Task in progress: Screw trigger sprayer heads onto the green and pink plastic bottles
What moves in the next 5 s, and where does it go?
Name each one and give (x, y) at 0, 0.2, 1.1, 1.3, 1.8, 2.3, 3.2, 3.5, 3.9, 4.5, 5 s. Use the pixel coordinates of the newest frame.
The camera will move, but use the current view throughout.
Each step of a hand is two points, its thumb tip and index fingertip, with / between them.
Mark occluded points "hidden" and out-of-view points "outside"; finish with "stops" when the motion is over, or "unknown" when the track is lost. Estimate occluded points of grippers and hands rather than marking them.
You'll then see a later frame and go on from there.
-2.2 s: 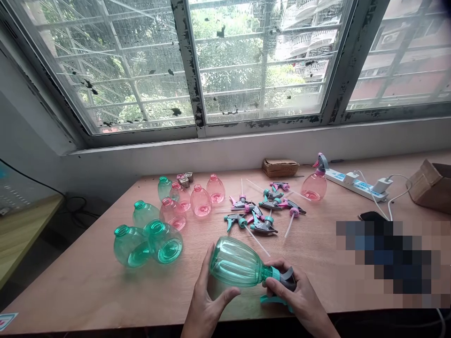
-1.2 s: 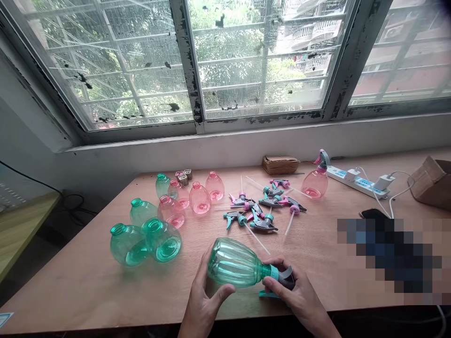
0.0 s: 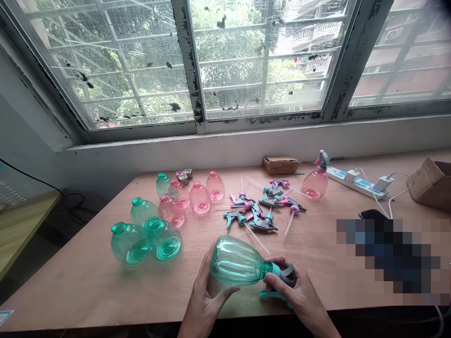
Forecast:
left hand: (236, 281)/(215, 241) (235, 282)/(214, 242) (235, 286)/(213, 242) (235, 281)/(215, 242) (235, 281)/(215, 242) (235, 283)/(216, 242) (237, 288)/(215, 243) stops

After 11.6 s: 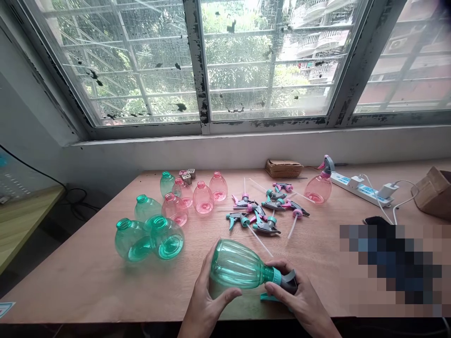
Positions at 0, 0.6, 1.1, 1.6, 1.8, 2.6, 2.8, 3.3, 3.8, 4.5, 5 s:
left hand: (237, 284)/(216, 242) (238, 284)/(218, 242) (237, 287)/(218, 244) (239, 289)/(217, 242) (239, 289)/(216, 242) (238, 285)/(219, 242) (237, 286)/(218, 243) (229, 277)/(220, 248) (230, 279)/(219, 252) (229, 275)/(222, 252) (231, 279)/(222, 254)

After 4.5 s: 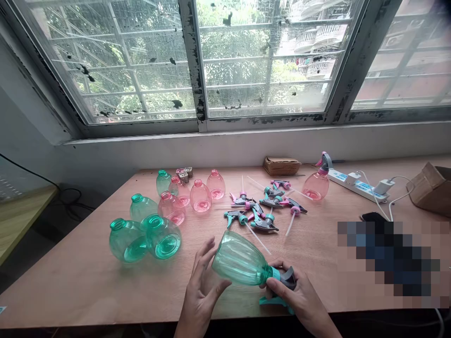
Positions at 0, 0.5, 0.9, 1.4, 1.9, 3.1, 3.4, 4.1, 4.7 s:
green plastic bottle: (239, 260) (240, 261) (238, 265) (240, 304) hidden (333, 200) stops
teal and grey trigger sprayer head: (285, 281) (285, 282) (287, 284) (307, 330) outside (355, 180) (352, 177) (356, 178) (356, 178)
green plastic bottle: (163, 237) (163, 237) (163, 237) (163, 237) (163, 237) (163, 237) (163, 237) (187, 241) (205, 251)
teal and grey trigger sprayer head: (234, 216) (234, 216) (234, 216) (234, 216) (234, 216) (234, 216) (234, 216) (234, 216) (231, 235)
left hand: (227, 275)/(219, 251) (228, 278)/(219, 253) (231, 282)/(219, 259) (208, 305)/(221, 255) unknown
right hand: (266, 278)/(265, 275) (266, 281)/(266, 277) (267, 287)/(266, 274) (280, 323)/(274, 301) outside/(267, 300) (319, 198)/(347, 191) (312, 192)/(351, 189) (292, 251)/(291, 242) (267, 270)/(261, 282)

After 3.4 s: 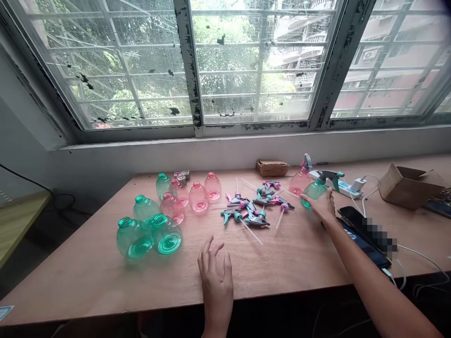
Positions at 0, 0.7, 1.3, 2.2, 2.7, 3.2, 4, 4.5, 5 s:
green plastic bottle: (165, 235) (189, 237) (205, 244) (228, 259) (233, 261) (238, 259) (232, 255) stops
teal and grey trigger sprayer head: (230, 215) (230, 215) (229, 229) (262, 233) (310, 235) (297, 232) (275, 242) (277, 250) (281, 255)
left hand: (225, 255)/(225, 245) (198, 233)/(177, 222) (210, 243)/(202, 235) (231, 267)/(216, 244) (244, 278)/(227, 243) (247, 275)/(231, 242) (237, 266)/(211, 234) stops
right hand: (298, 190)/(330, 187) (281, 239)/(281, 233) (260, 256)/(255, 268) (268, 241)/(275, 233) (308, 238)/(304, 231) (288, 239)/(288, 229) (260, 249)/(256, 242) (260, 251)/(256, 246) (258, 258)/(259, 253)

